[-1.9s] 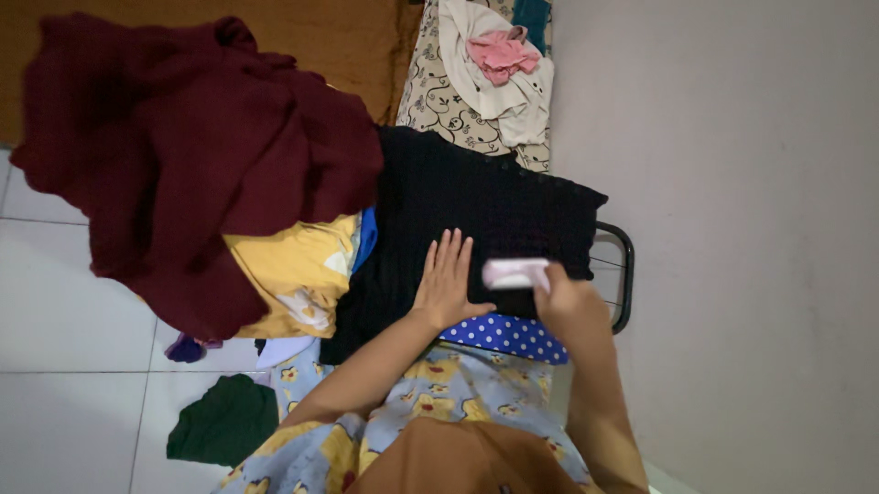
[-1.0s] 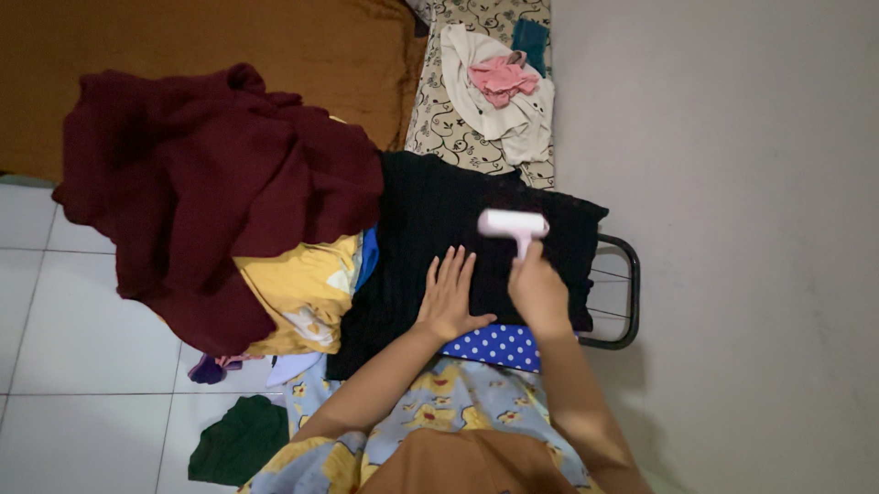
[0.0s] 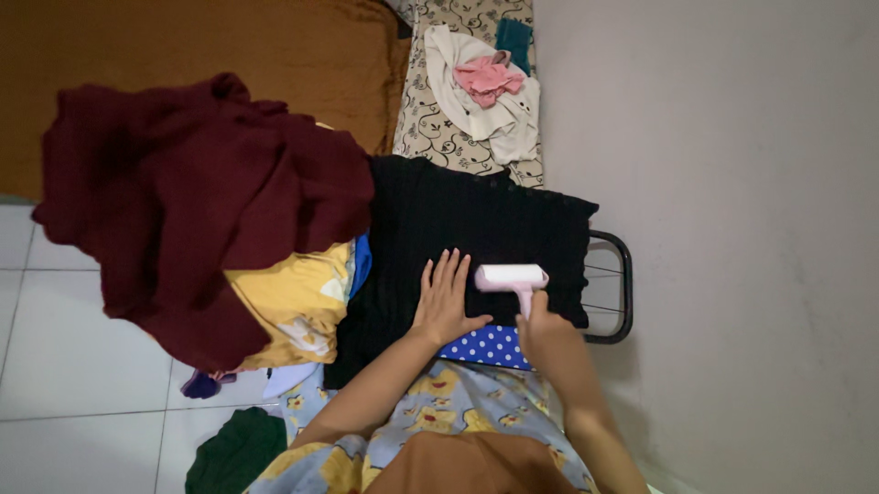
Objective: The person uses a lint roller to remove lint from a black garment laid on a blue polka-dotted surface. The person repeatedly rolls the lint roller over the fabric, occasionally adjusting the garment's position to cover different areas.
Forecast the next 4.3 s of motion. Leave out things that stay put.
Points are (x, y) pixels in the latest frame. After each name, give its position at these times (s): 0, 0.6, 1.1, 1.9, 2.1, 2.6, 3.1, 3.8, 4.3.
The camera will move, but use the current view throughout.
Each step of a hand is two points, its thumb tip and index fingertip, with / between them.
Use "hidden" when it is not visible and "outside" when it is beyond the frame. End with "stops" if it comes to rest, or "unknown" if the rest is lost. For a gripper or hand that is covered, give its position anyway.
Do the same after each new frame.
pink and white lint roller: (515, 283) (513, 234) (572, 316) (565, 280) (533, 279) (550, 221) (542, 228) (527, 281) (532, 202)
left hand: (487, 322)/(464, 256) (488, 321)/(460, 254) (487, 321)/(481, 274) (516, 315)/(520, 304) (484, 293)/(465, 251) (481, 304)/(458, 255) (481, 303)/(456, 252) (482, 305)/(460, 255) (468, 287)/(462, 261)
right hand: (519, 316)/(536, 308) (505, 278)/(525, 261) (623, 352)/(617, 332) (573, 323)/(579, 296) (535, 301)/(534, 282) (565, 237)/(563, 221) (556, 245)/(556, 228) (546, 306)/(540, 283) (529, 235)/(536, 217)

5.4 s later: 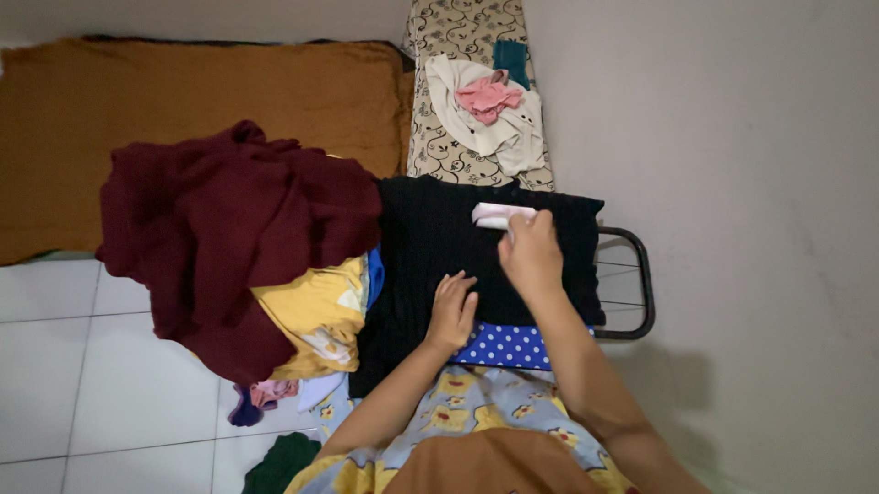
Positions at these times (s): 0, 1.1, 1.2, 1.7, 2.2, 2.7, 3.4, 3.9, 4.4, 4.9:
pink and white lint roller: (504, 217) (498, 249) (498, 249) (498, 249) (497, 244) (504, 237) (506, 247) (511, 258) (512, 245) (506, 213)
left hand: (473, 295)/(473, 281) (471, 304)/(471, 283) (472, 304)/(472, 283) (475, 308)/(473, 283) (473, 309)/(469, 277) (482, 305)/(473, 269) (474, 306)/(469, 272) (474, 306)/(473, 274) (481, 310)/(475, 279) (478, 315)/(475, 282)
right hand: (505, 237)/(512, 221) (575, 287)/(599, 283) (579, 293)/(598, 296) (586, 312)/(597, 304) (478, 280)/(498, 247) (490, 281)/(507, 245) (513, 290)/(518, 254) (512, 299)/(521, 269) (514, 285)/(522, 248) (500, 257)/(519, 215)

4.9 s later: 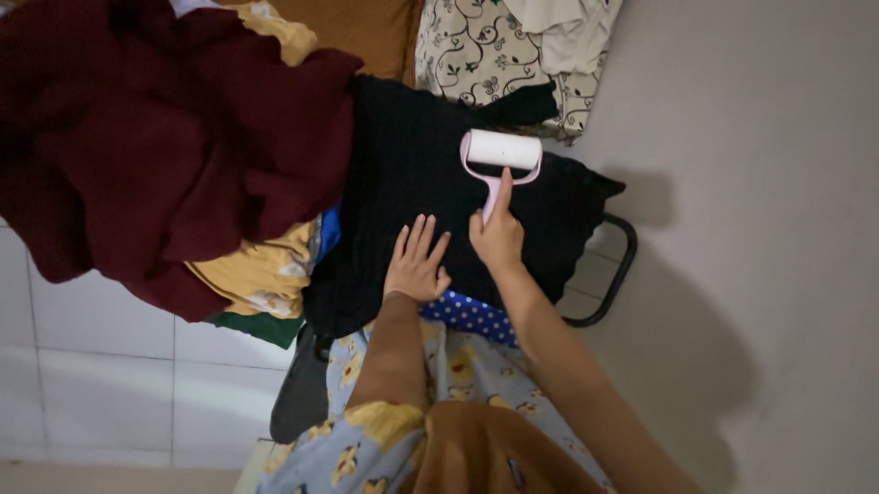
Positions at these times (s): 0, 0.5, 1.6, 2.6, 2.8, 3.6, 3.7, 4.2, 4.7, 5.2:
pink and white lint roller: (500, 163) (496, 231) (523, 240) (531, 235) (533, 283) (507, 234) (503, 271) (626, 199) (632, 229) (605, 219)
left hand: (442, 271)/(446, 233) (454, 263)/(439, 217) (451, 233)/(444, 190) (459, 237)/(450, 190) (459, 237)/(448, 191) (459, 229)/(452, 188) (456, 226)/(448, 187) (513, 295)/(531, 235) (476, 246)/(477, 237) (480, 262)/(484, 243)
right hand: (480, 213)/(514, 171) (487, 281)/(512, 234) (515, 280)/(535, 236) (526, 282)/(551, 235) (542, 327)/(549, 272) (503, 274)/(523, 231) (514, 298)/(519, 257) (617, 244)/(643, 199) (626, 267)/(650, 228) (591, 247)/(632, 218)

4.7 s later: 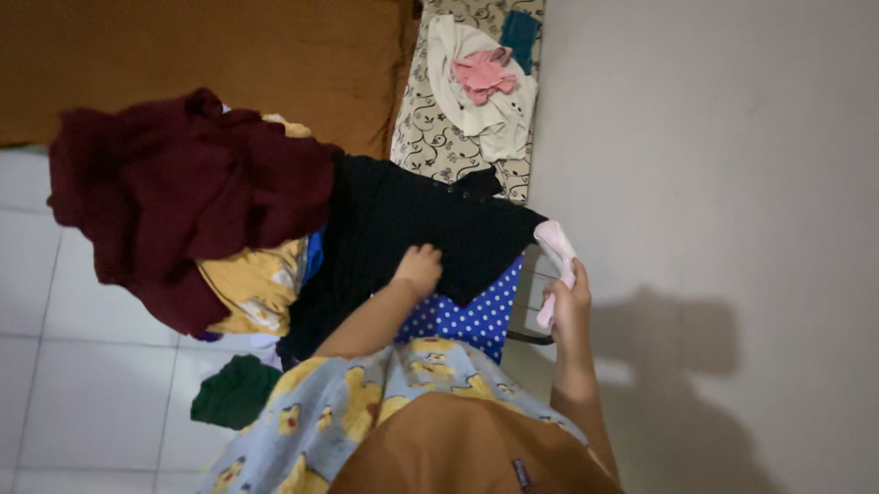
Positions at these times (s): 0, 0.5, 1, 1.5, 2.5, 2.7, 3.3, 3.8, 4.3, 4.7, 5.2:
pink and white lint roller: (556, 257) (535, 251) (450, 297) (507, 264) (558, 307) (566, 292) (459, 185) (449, 311) (429, 156) (430, 217) (439, 182)
black buttoned garment: (416, 237) (409, 242) (411, 233) (408, 234) (415, 221) (402, 225) (413, 233) stops
left hand: (431, 282)/(433, 276) (435, 296)/(439, 281) (396, 255)/(399, 243) (423, 305)/(420, 247) (481, 289)/(485, 284) (492, 302)/(498, 294) (398, 282)/(375, 231) stops
right hand: (553, 287)/(571, 258) (526, 275)/(556, 251) (459, 314)/(468, 285) (501, 299)/(526, 264) (541, 338)/(580, 318) (550, 326)/(589, 308) (453, 215)/(467, 191) (467, 313)/(466, 298) (431, 176)/(445, 160) (437, 236)/(448, 226) (450, 190)/(461, 182)

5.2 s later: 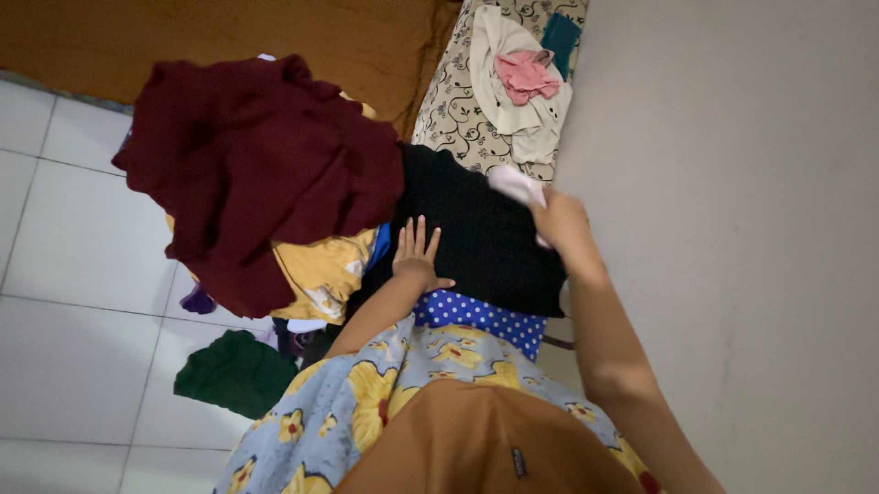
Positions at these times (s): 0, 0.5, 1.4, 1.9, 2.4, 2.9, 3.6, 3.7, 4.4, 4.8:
pink and white lint roller: (519, 189) (483, 258) (502, 280) (510, 177) (496, 277) (493, 174) (504, 307) (521, 247) (514, 294) (560, 217)
right hand: (532, 199)/(539, 192) (483, 275)/(492, 264) (506, 294)/(512, 285) (510, 196)/(523, 187) (501, 298)/(506, 278) (495, 196)/(507, 180) (526, 301)/(520, 291) (544, 265)/(546, 246) (524, 309)/(525, 294) (565, 235)/(573, 220)

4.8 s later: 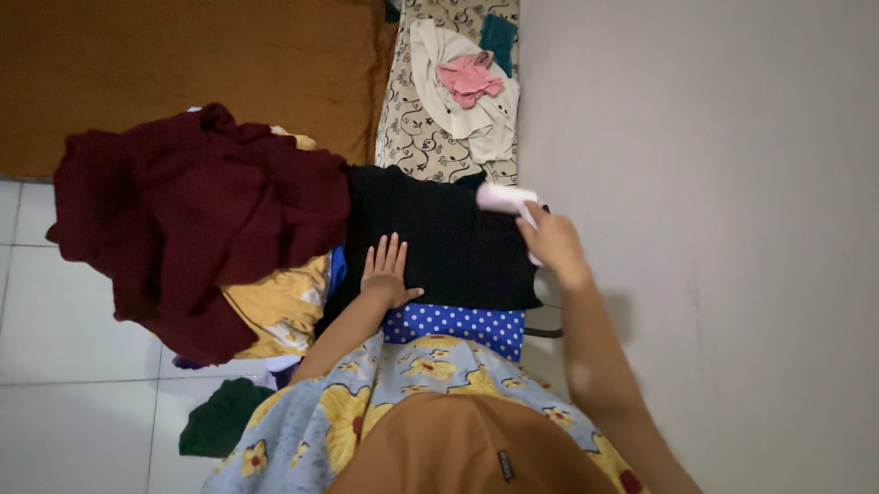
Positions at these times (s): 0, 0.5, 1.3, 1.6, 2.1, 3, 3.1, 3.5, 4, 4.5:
pink and white lint roller: (511, 203) (504, 285) (426, 178) (439, 239) (448, 195) (452, 257) (447, 209) (435, 212) (463, 274) (433, 206)
left hand: (422, 293)/(402, 241) (425, 296)/(404, 245) (408, 266)/(386, 236) (393, 239)/(383, 227) (390, 229)/(395, 233) (388, 233)/(388, 233) (388, 235)/(386, 233) (391, 236)/(388, 229) (388, 236)/(386, 228) (388, 246)/(385, 234)
right hand: (519, 220)/(526, 204) (511, 306)/(515, 289) (432, 202)/(439, 181) (447, 261)/(449, 246) (458, 215)/(463, 196) (471, 272)/(468, 258) (462, 232)/(463, 213) (442, 242)/(446, 220) (473, 282)/(481, 276) (437, 234)/(440, 211)

